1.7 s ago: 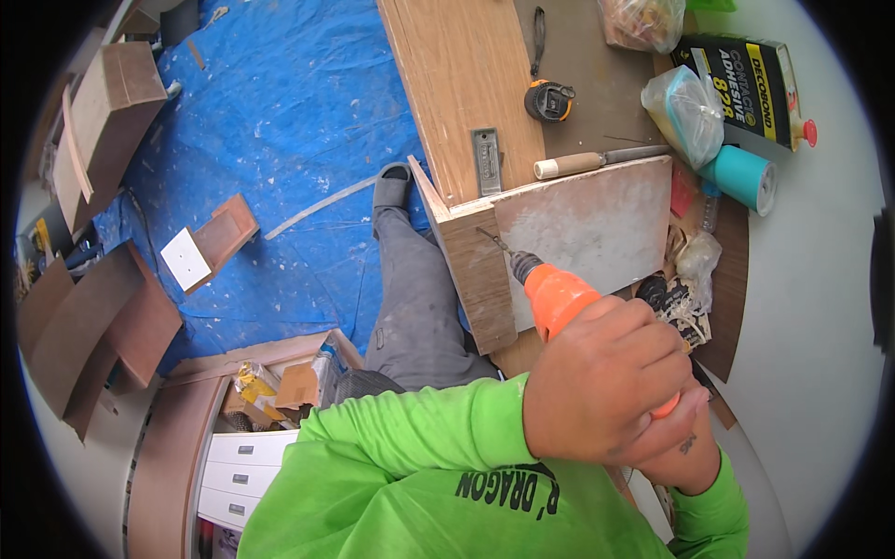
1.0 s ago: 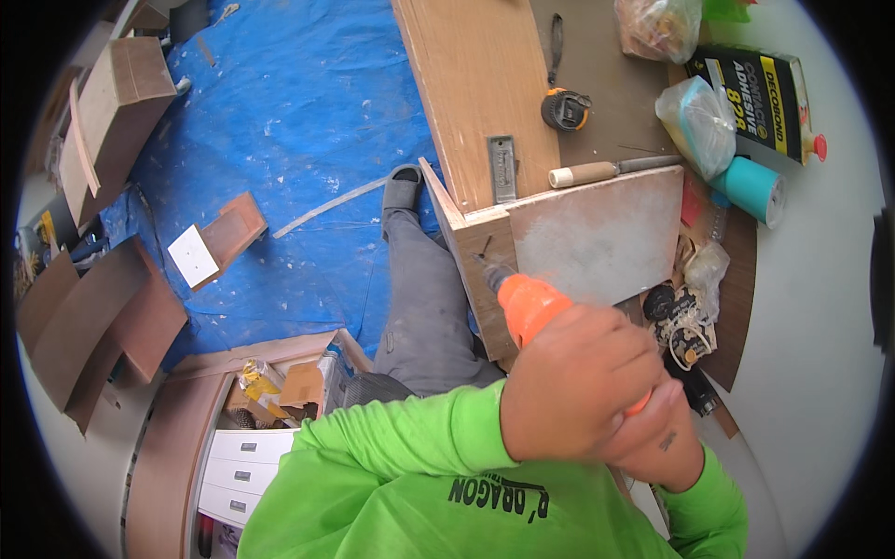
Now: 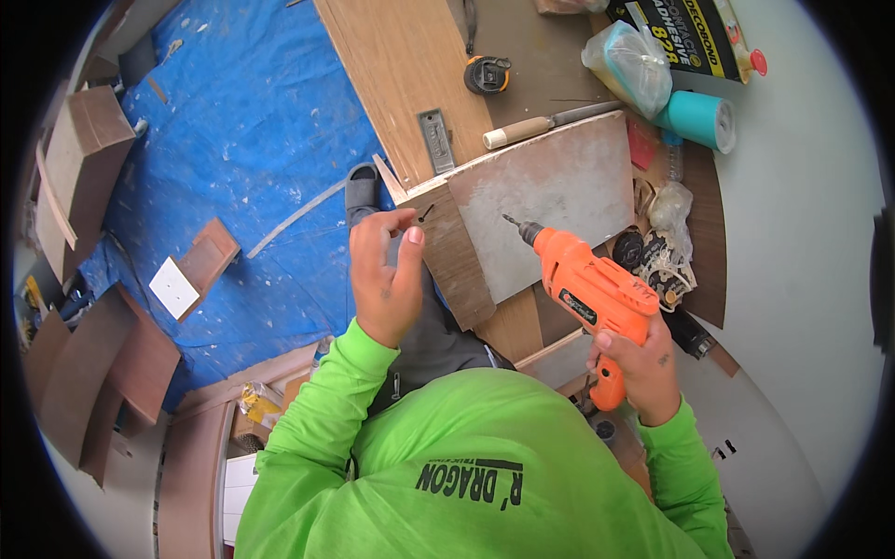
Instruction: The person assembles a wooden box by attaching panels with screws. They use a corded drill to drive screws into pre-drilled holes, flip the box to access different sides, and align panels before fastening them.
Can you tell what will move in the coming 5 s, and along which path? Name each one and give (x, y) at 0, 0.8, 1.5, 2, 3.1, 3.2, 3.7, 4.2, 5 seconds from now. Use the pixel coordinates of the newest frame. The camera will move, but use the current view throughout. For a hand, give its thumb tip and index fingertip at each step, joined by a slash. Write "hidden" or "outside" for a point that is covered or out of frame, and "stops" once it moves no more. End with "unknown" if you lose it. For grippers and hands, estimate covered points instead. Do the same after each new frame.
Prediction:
orange corded drill: (594, 291) (582, 322) (557, 308) (553, 308) (553, 314) (557, 313) (553, 306) stops
black screw: (425, 212) (444, 213) (448, 218) (445, 218) (452, 218) (446, 213) (434, 207) stops
left hand: (414, 232)/(408, 220) (436, 204)/(455, 216) (433, 205)/(451, 218) (432, 203)/(448, 215) (443, 205)/(459, 220) (440, 218)/(448, 238) (612, 373)/(585, 302) (617, 365)/(580, 303) (617, 360)/(581, 296)
right hand: (601, 336)/(607, 291) (600, 395)/(624, 313) (583, 376)/(602, 294) (579, 379)/(599, 295) (567, 399)/(594, 294) (570, 401)/(595, 301) (572, 395)/(595, 298) stops

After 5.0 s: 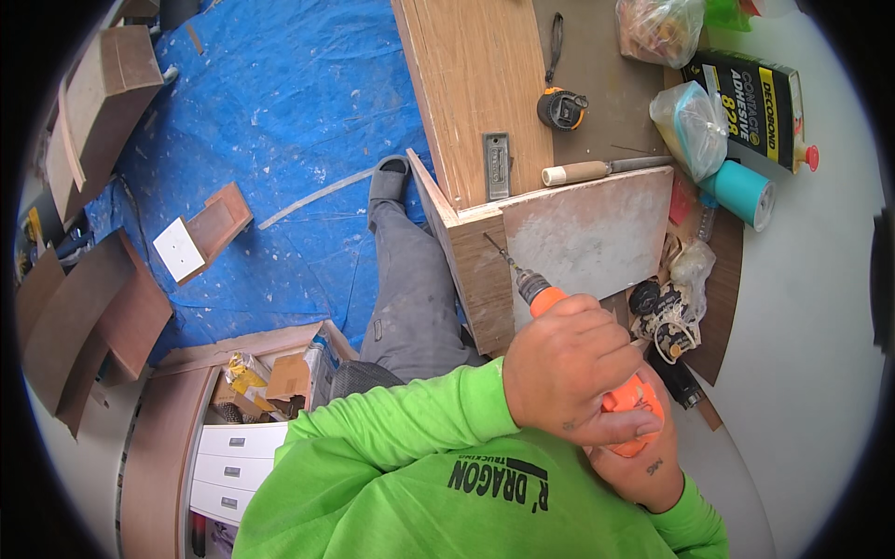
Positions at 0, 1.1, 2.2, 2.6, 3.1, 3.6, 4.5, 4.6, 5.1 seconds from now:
orange corded drill: (590, 361) (585, 358) (575, 363) (575, 361) (575, 358) (573, 358) (558, 362) (556, 362) (545, 362)
black screw: (491, 240) (488, 236) (487, 234) (487, 234) (486, 234) (481, 236) (465, 238) stops
left hand: (640, 427)/(621, 365) (630, 419)/(617, 362) (621, 432)/(611, 362) (623, 428)/(608, 357) (623, 425)/(608, 354) (619, 422)/(606, 350) (599, 429)/(591, 353) (596, 430)/(589, 354) (583, 429)/(575, 355)
right hand: (589, 440)/(624, 357) (571, 437)/(611, 353) (565, 436)/(609, 363) (567, 435)/(613, 354) (570, 432)/(619, 344) (572, 429)/(614, 342) (556, 437)/(599, 346) (554, 438)/(598, 346) (545, 440)/(589, 347)

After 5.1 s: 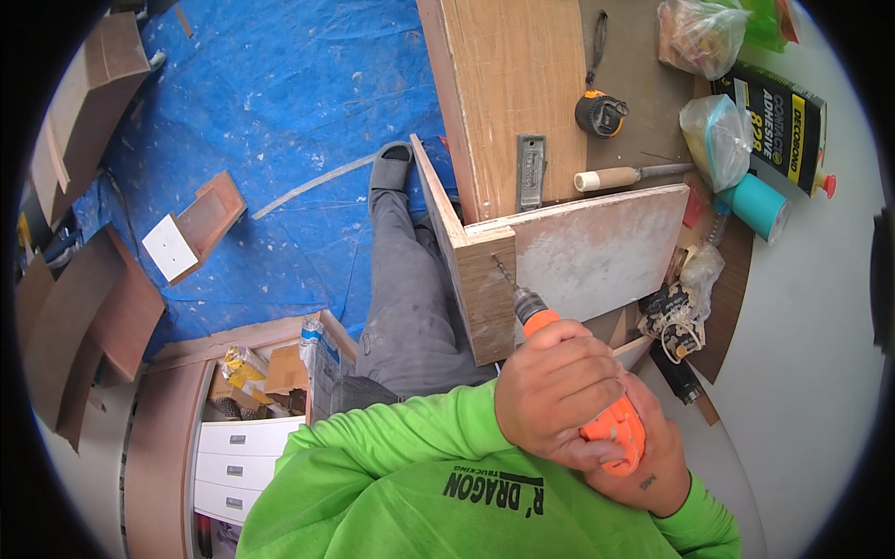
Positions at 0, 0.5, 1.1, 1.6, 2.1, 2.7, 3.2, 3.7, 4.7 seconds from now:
orange corded drill: (585, 387) (578, 384) (593, 374) (623, 356) (596, 368) (596, 370) (590, 374) (582, 375) (579, 377)
left hand: (624, 457)/(615, 383) (615, 449)/(610, 381) (486, 260)/(454, 218) (488, 263)/(452, 218) (484, 266)/(449, 219) (477, 274)/(447, 225) unknown
right hand: (577, 457)/(626, 372) (571, 452)/(619, 365) (585, 458)/(632, 364) (630, 433)/(641, 358) (594, 453)/(635, 350) (600, 452)/(632, 356) (589, 458)/(627, 361) (575, 466)/(623, 360) (573, 462)/(618, 356)

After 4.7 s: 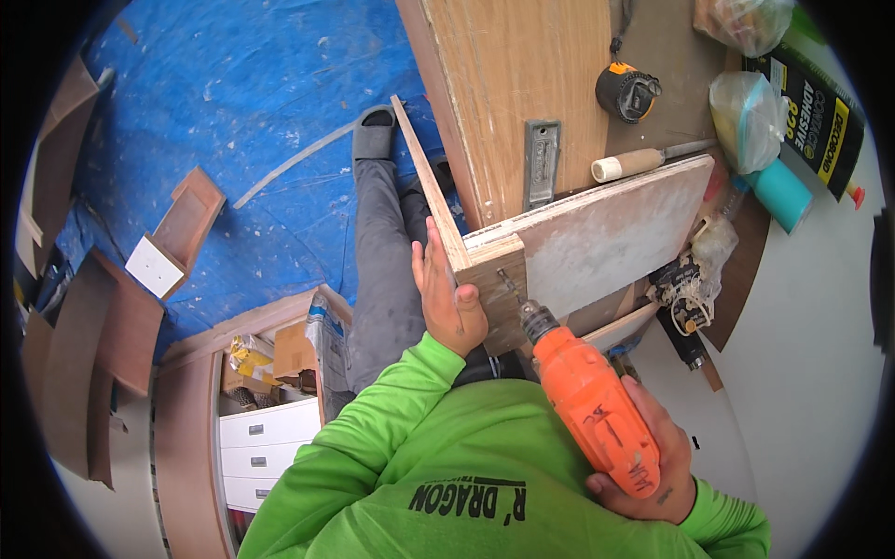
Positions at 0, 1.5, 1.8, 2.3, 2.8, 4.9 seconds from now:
orange corded drill: (593, 402) (618, 386) (608, 364) (584, 335) (580, 325) (597, 346)
L-shaped plywood panel assembly: (572, 256) (592, 246) (558, 221) (540, 209) (533, 203) (516, 227)
black screw: (501, 273) (481, 228) (429, 220) (401, 217) (388, 214) hidden
left hand: (469, 293)/(432, 225) (460, 243)/(460, 211) (410, 229)/(410, 191) (388, 225)/(389, 189) (371, 225)/(370, 191) (263, 234)/(270, 219)
right hand: (584, 488)/(634, 380) (629, 401)/(620, 371) (621, 381)/(608, 347) (602, 341)/(593, 322) (596, 335)/(587, 327) (479, 330)/(468, 298)

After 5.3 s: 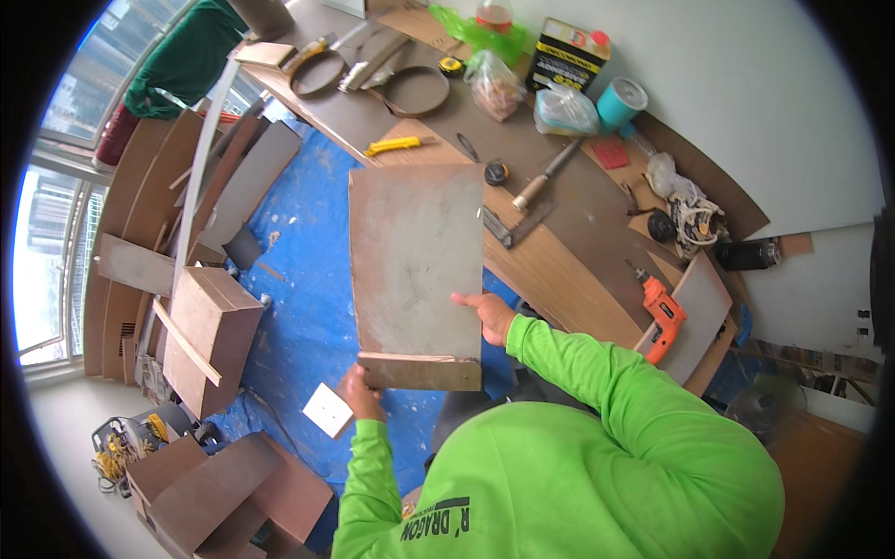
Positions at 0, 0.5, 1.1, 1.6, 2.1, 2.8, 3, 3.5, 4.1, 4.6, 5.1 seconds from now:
L-shaped plywood panel assembly: (417, 273) (394, 282) (399, 280) (393, 284) (388, 278) (399, 274) (396, 277) (388, 273) (385, 275) (384, 281) (384, 285)
left hand: (358, 369)/(364, 367) (365, 381)/(368, 376) (365, 366)/(356, 360) (359, 361)/(365, 359) (363, 360)/(368, 357) (371, 349)/(364, 344) (374, 353)/(360, 340) (408, 378)/(393, 341) (396, 372)/(394, 339) (399, 381)/(396, 349) (402, 385)/(398, 355)
right hand: (456, 293)/(448, 292) (432, 270)/(440, 282) (429, 272)/(447, 286) (511, 353)/(528, 351) (572, 384)/(581, 386) (573, 369)/(579, 376) (532, 355)/(536, 362) (443, 322)/(446, 325) (458, 330)/(448, 335) (432, 324)/(444, 340) (436, 331)/(447, 346)

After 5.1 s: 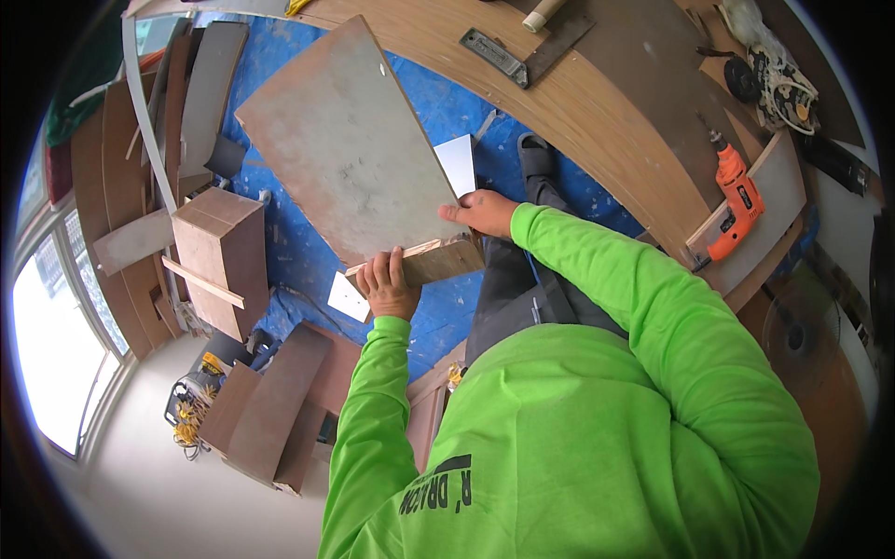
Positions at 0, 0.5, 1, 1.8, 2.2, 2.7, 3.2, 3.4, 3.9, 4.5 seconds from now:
L-shaped plywood panel assembly: (361, 162) (364, 156) (358, 151) (361, 160) (390, 159) (408, 192) (398, 196) (403, 176) (392, 144) (356, 176)
left hand: (413, 276)/(398, 248) (409, 269)/(392, 242) (405, 270)/(384, 235) (413, 275)/(360, 249) (389, 284)/(373, 258) (405, 287)/(384, 261) (404, 291)/(381, 271) (415, 267)/(379, 244) (402, 217)/(385, 201) (392, 274)/(365, 275)
right hand: (438, 211)/(459, 220) (546, 236)/(551, 231) (556, 227)/(558, 218) (453, 229)/(458, 192) (469, 236)/(475, 199) (485, 243)/(503, 215) (490, 230)/(508, 208) (495, 221)/(514, 209) (456, 180)/(469, 167) (440, 163)/(448, 164)

